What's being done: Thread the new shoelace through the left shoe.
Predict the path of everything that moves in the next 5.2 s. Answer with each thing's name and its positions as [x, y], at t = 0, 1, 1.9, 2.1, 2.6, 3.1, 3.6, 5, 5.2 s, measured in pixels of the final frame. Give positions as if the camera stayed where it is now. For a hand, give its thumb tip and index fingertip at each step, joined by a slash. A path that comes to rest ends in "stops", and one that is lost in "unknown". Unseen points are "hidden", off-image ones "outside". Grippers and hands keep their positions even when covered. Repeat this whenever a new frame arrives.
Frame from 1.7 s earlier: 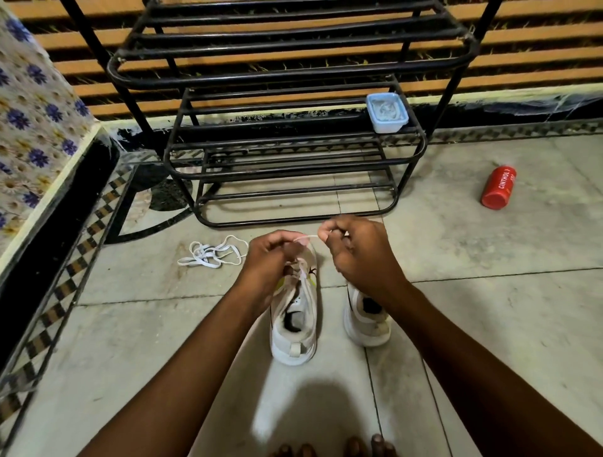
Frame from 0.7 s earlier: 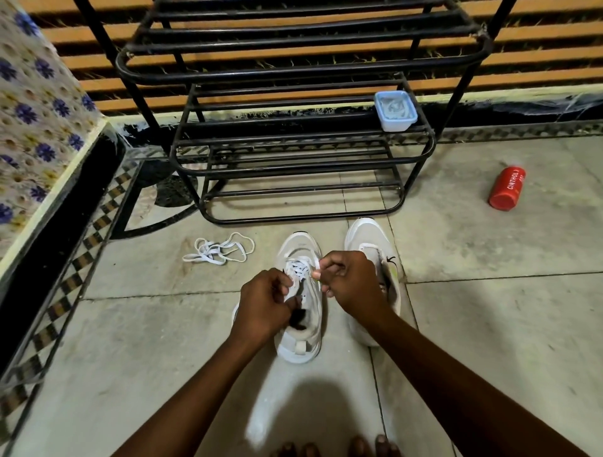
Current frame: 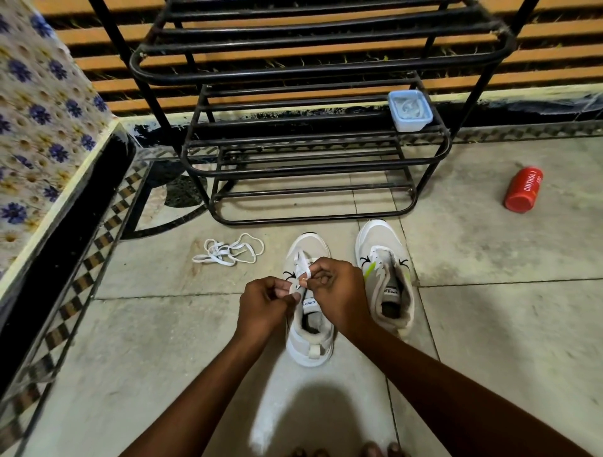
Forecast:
left hand: [296, 297]/[290, 293] [288, 296]/[297, 292] [289, 282]/[293, 291] [279, 283]/[283, 290] [283, 264]/[280, 272] [257, 244]/[265, 263] [287, 283]/[293, 284] [238, 278]/[245, 274] [238, 290]/[243, 288]
right hand: [306, 284]/[305, 281] [307, 283]/[305, 286] [306, 286]/[308, 274] [315, 293]/[320, 278] [326, 298]/[332, 272] [330, 305]/[332, 272] [331, 300]/[327, 278] [311, 245]/[313, 246] [319, 241]/[323, 252]

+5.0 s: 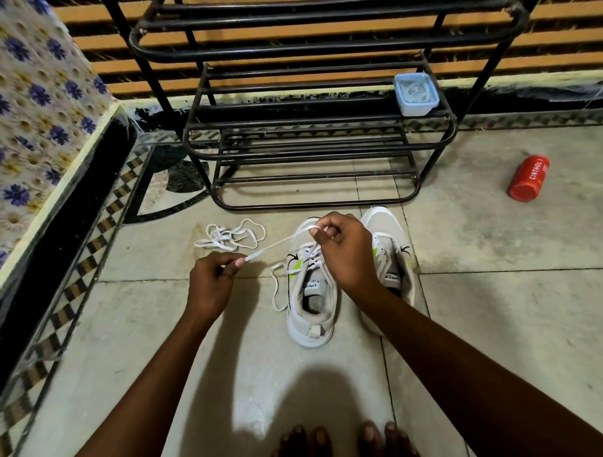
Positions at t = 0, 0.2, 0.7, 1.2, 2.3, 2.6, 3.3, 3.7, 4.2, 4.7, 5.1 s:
white shoelace: [301, 251] [302, 249] [302, 258] [315, 249] [320, 251] [323, 251] [326, 253] [325, 250] [322, 254] [316, 253] [314, 256]
left hand: [240, 261]/[247, 258] [240, 274]/[245, 272] [274, 259]/[271, 262] [318, 269]/[316, 262] [320, 266]/[315, 277] [324, 265]/[311, 274] [321, 269]/[315, 276] [317, 262]/[313, 272] [315, 266]/[313, 273] [322, 268]/[319, 265] [321, 273]/[314, 257]
right hand: [313, 229]/[315, 231] [321, 226]/[325, 236] [316, 275]/[328, 261] [330, 279]/[334, 264] [331, 279]/[335, 263] [339, 276]/[334, 259] [331, 278]/[340, 262] [329, 277]/[341, 263] [331, 279]/[340, 263] [343, 277]/[332, 259] [336, 269]/[326, 275]

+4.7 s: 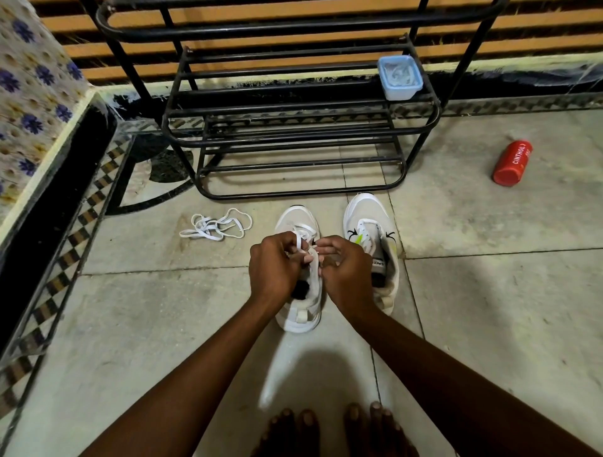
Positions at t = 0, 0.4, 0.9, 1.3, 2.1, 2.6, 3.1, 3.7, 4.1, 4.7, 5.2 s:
white shoelace: [301, 240] [300, 244] [298, 245] [301, 246] [302, 248] [302, 246] [300, 247] [300, 247] [302, 234] [300, 220] [300, 214]
left hand: [307, 256]/[305, 253] [306, 260]/[300, 244] [296, 264]/[288, 266] [295, 264]/[287, 266] [296, 267]/[285, 266] [300, 263]/[286, 261] [292, 260]/[277, 273] [279, 187]/[278, 216] [260, 174]/[283, 173] [269, 149]/[274, 147] [266, 144]/[267, 137]
right hand: [328, 264]/[317, 246] [321, 256]/[312, 262] [324, 258]/[328, 250] [335, 223]/[330, 222] [320, 264]/[327, 260] [323, 254]/[334, 258] [324, 241]/[328, 247] [332, 187]/[325, 203] [340, 181]/[340, 166] [346, 100]/[331, 115] [333, 91]/[322, 98]

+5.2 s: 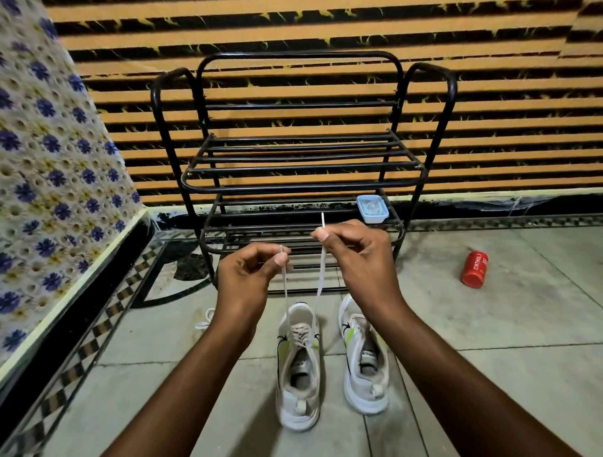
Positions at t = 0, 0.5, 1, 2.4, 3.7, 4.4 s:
white shoelace: [302, 302] [303, 338] [311, 346] [300, 339] [299, 321] [301, 290]
left hand: [282, 256]/[282, 252] [285, 321]/[294, 321] [310, 336]/[300, 339] [278, 328]/[281, 332] [295, 261]/[293, 259] [299, 241]/[297, 241]
right hand: [322, 231]/[316, 233] [324, 303]/[320, 309] [309, 366]/[312, 346] [312, 368]/[314, 357] [322, 266]/[318, 262] [310, 241]/[316, 233]

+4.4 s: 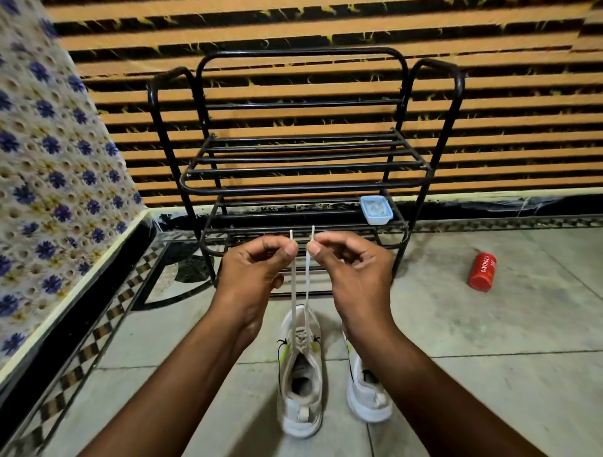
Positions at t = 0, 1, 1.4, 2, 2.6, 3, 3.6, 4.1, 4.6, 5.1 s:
white shoelace: [301, 297] [297, 296] [299, 296] [300, 296] [301, 296] [306, 343] [302, 349] stops
left hand: [298, 245]/[296, 246] [294, 241]/[294, 246] [294, 242]/[295, 246] [297, 243]/[297, 247] [298, 245]/[297, 248] [288, 288]/[286, 291] [290, 343]/[297, 344] [289, 347]/[295, 342] [274, 345]/[289, 342] [289, 340]/[290, 339]
right hand: [310, 246]/[316, 238] [307, 249]/[315, 236] [309, 246]/[315, 234] [311, 243]/[317, 231] [315, 243]/[321, 230] [342, 276]/[335, 270] [324, 351]/[313, 343] [314, 375]/[311, 355] stops

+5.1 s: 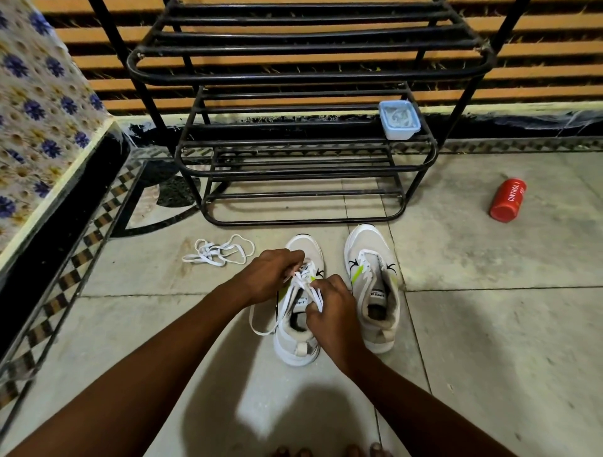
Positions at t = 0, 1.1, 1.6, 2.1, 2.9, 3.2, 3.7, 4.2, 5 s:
white shoelace: [301, 283] [305, 285] [304, 283] [300, 281] [301, 282] [305, 276] [303, 229] stops
left hand: [286, 273]/[288, 273] [289, 276]/[296, 276] [306, 275]/[288, 280] [283, 274]/[277, 285] [271, 274]/[278, 278] [278, 201]/[290, 203] [292, 151]/[291, 148] [290, 151]/[292, 148] [288, 155]/[293, 156]
right hand: [315, 308]/[310, 289] [312, 308]/[311, 291] [315, 308]/[313, 293] [313, 310]/[314, 296] [330, 271]/[322, 257] [338, 202]/[339, 202] [313, 149]/[318, 144] [313, 149]/[338, 129] [311, 153]/[336, 133]

